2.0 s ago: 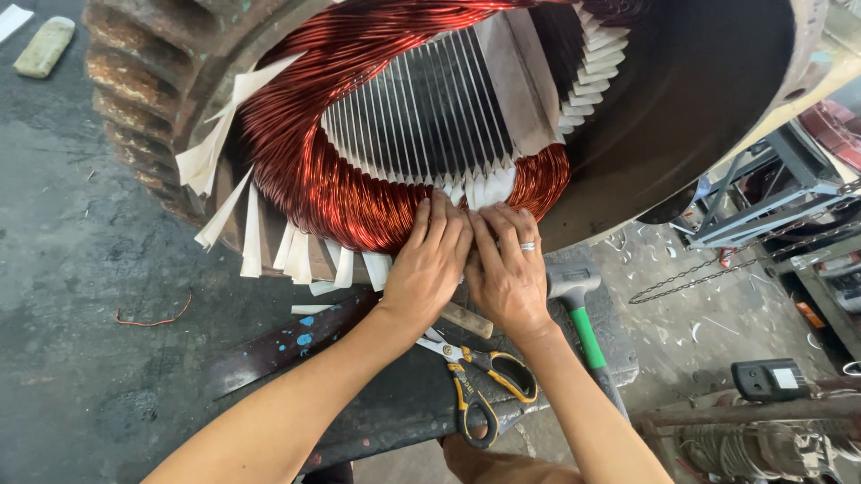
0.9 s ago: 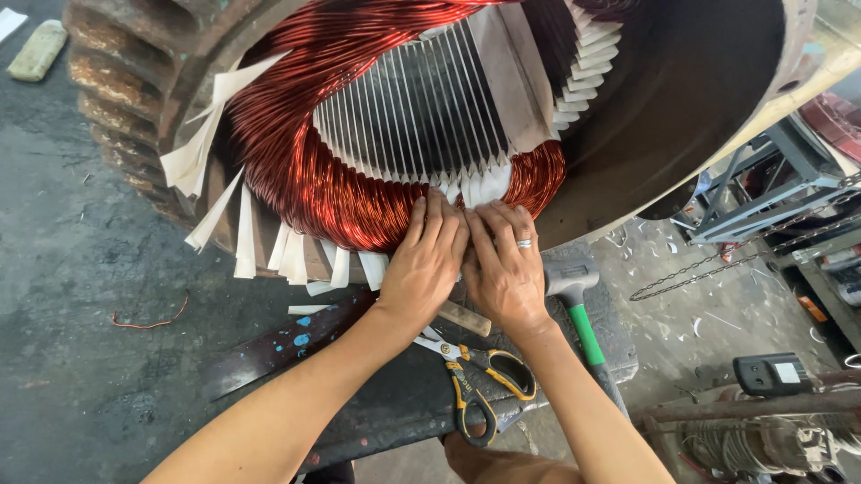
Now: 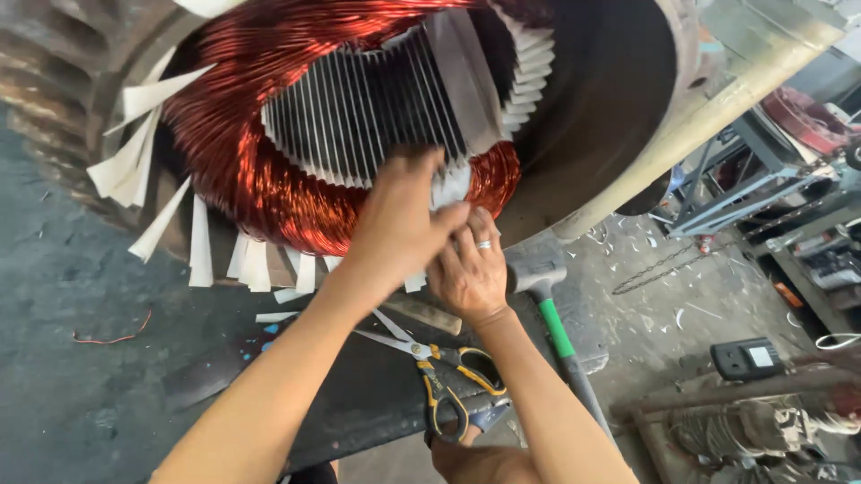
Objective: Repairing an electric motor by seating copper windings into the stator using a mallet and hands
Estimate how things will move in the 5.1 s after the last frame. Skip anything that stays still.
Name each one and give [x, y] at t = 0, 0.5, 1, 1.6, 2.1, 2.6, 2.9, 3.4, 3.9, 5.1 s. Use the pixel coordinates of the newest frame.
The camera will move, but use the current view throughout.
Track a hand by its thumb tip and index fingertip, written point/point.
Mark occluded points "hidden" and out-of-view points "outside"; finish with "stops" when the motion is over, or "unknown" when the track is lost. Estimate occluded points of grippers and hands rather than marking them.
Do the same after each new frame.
copper wire coil bundle: hidden hidden hidden hidden hidden [440, 34] [440, 34] [440, 34] [454, 148] [473, 131]
left hand: [464, 210]/[440, 163] [516, 137]/[487, 87] [515, 137]/[489, 87] [510, 150]/[485, 94] [513, 159]/[485, 95] [506, 157]/[487, 100] [506, 163]/[488, 103] [446, 109]/[422, 117] [488, 147]/[430, 88] [451, 114]/[442, 110]
right hand: [430, 247]/[431, 219] [432, 244]/[437, 230] [432, 247]/[436, 225] [438, 247]/[438, 231] [442, 245]/[438, 228] [436, 246]/[436, 230] [435, 244]/[436, 233] [435, 245]/[435, 223] [490, 183]/[528, 157] [545, 152]/[532, 125]

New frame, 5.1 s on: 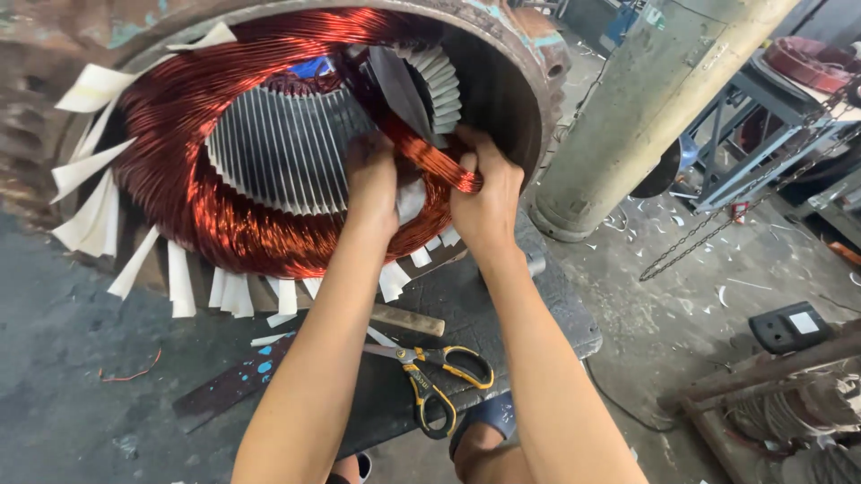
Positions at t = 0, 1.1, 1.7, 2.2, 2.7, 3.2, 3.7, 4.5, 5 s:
copper wire coil bundle: [414, 145] [412, 139] [411, 148] [393, 159] [394, 161] [411, 152] [403, 172] stops
white slot guide strip: [386, 87] [379, 81] [303, 142] [307, 132] [327, 137] [322, 136] [326, 152] [374, 200] [374, 200]
white slot guide strip: [408, 91] [395, 81] [325, 143] [327, 124] [349, 129] [343, 120] [339, 130] [380, 286] [404, 282]
left hand: [389, 135]/[385, 132] [406, 123]/[403, 123] [354, 218]/[335, 205] [355, 199]/[349, 188] [363, 187]/[360, 190] [369, 199]/[360, 174] [360, 203]/[365, 195] [389, 365]/[376, 347] [404, 376]/[400, 368]
right hand: [472, 152]/[455, 131] [472, 158]/[459, 120] [469, 158]/[450, 137] [461, 163]/[449, 132] [465, 165]/[450, 137] [470, 165]/[453, 142] [469, 169]/[453, 143] stops

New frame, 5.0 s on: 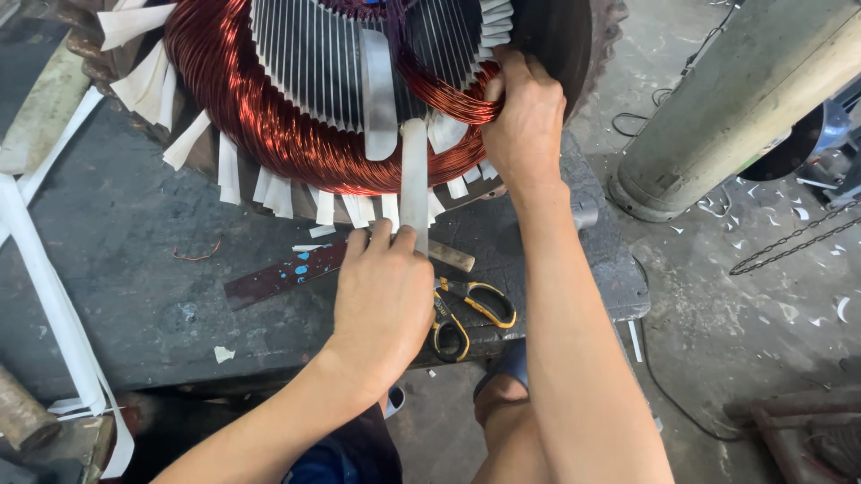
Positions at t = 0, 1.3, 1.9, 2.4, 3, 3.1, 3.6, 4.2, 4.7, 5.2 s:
white slot guide strip: [378, 94] [378, 94] [378, 94] [378, 94] [378, 94] [378, 94] [378, 94] [378, 94] [344, 60] [321, 59]
white slot guide strip: [414, 181] [409, 184] [418, 189] [426, 175] [420, 103] [418, 101] hidden hidden [381, 85] [381, 85]
left hand: [414, 285]/[411, 278] [420, 276]/[407, 261] [418, 290]/[410, 281] [421, 270]/[418, 265] [407, 151]/[414, 135] [399, 149]/[413, 142] [403, 105]/[411, 101] [431, 106]/[423, 90] [392, 100]/[374, 90] [359, 132]/[362, 134]
right hand: [505, 84]/[494, 53] [511, 83]/[499, 54] [508, 95]/[497, 59] [508, 109]/[494, 61] [506, 97]/[495, 65] [506, 99]/[495, 66] [510, 103]/[494, 67] [503, 88]/[492, 57] stops

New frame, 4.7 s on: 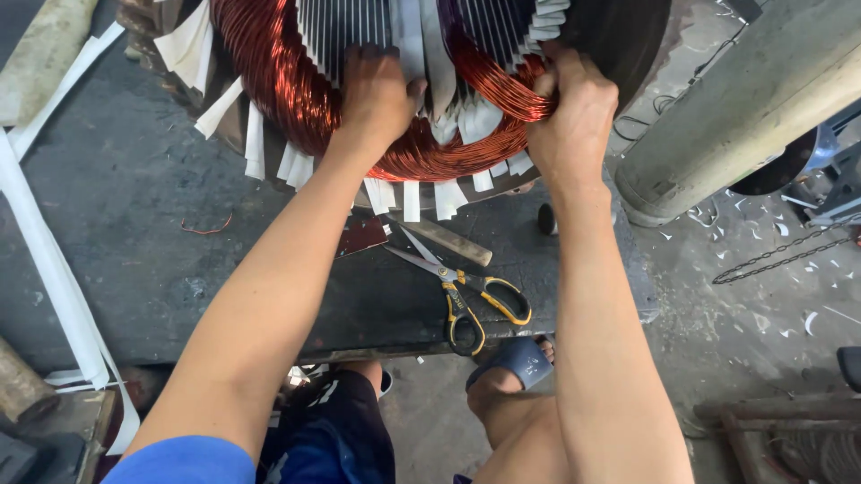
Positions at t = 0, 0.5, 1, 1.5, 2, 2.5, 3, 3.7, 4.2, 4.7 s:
copper wire coil bundle: [491, 81] [491, 87] [462, 102] [471, 83] [477, 83] [483, 86] [493, 72] [496, 75] stops
white slot guide strip: [406, 38] [387, 35] [344, 31] [358, 31] [384, 61] [414, 63] [416, 57] [412, 47] hidden hidden
left hand: [424, 84]/[406, 70] [388, 114]/[391, 117] [397, 130]/[393, 122] [369, 107]/[381, 76] [437, 118]/[420, 103] [412, 77]/[403, 41] [403, 69]/[402, 39] [411, 88]/[417, 63] [423, 78]/[435, 63] [413, 83]/[432, 83]
right hand: [555, 77]/[544, 45] [553, 81]/[543, 46] [541, 87]/[525, 58] [541, 72]/[529, 52] [546, 73]/[534, 45] [549, 71]/[537, 44] [553, 69]/[539, 49] stops

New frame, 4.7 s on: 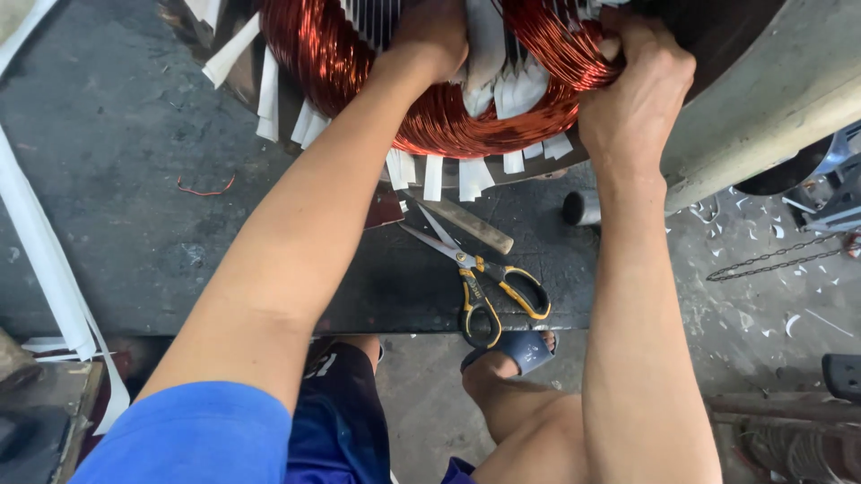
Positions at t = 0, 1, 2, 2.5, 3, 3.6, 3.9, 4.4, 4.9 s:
copper wire coil bundle: [554, 47] [545, 56] [545, 25] [539, 49] [540, 101] [486, 98] [481, 80] [486, 92] [486, 88]
left hand: [444, 42]/[463, 45] [484, 111]/[469, 43] [483, 128]/[469, 21] [509, 113]/[492, 1] [536, 104]/[512, 101] [504, 110]/[484, 101] [512, 108]/[496, 97] [516, 126]/[508, 111] [515, 126]/[504, 122]
right hand: [613, 47]/[599, 20] [623, 50]/[603, 16] [594, 19]/[599, 22] [587, 47]/[597, 51] [544, 112]/[564, 106] [528, 98]/[540, 98] [564, 125]/[569, 80] [663, 53]/[603, 77] [639, 63]/[597, 77]

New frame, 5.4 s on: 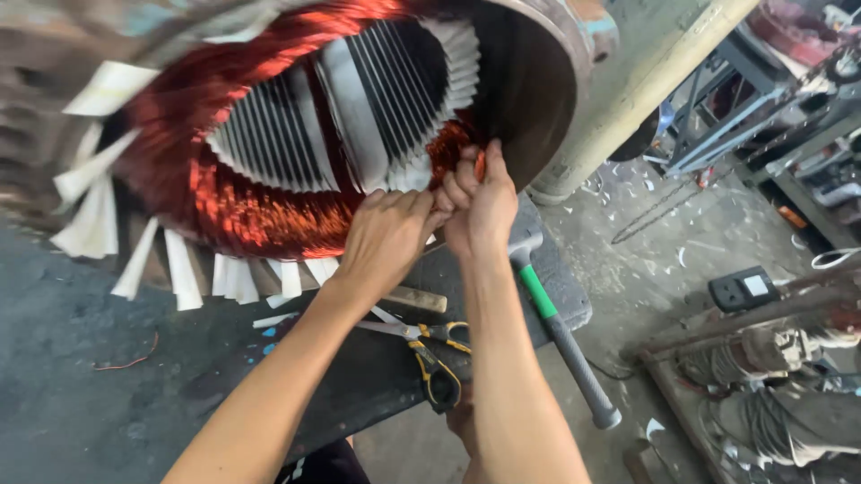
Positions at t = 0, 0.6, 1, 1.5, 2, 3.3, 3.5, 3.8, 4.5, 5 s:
copper wire coil bundle: [383, 204] [332, 187] [344, 189] [348, 157] [365, 200] [365, 200] [365, 200] [365, 200] [352, 181] [350, 203]
left hand: [443, 217]/[426, 213] [305, 180]/[299, 161] [308, 193]/[300, 139] [310, 136]/[331, 96] [386, 247]/[389, 207] [387, 245]/[384, 215] [388, 242]/[387, 214] [396, 244]/[386, 225] [396, 232]/[387, 219] [393, 237]/[385, 223]
right hand: [497, 143]/[467, 155] [404, 217]/[422, 172] [373, 218]/[388, 171] [418, 231]/[426, 184] [410, 256]/[398, 245] [397, 237]/[390, 222] [399, 252]/[393, 227] [389, 273]/[389, 231] [349, 191]/[373, 189] [355, 214]/[387, 217]

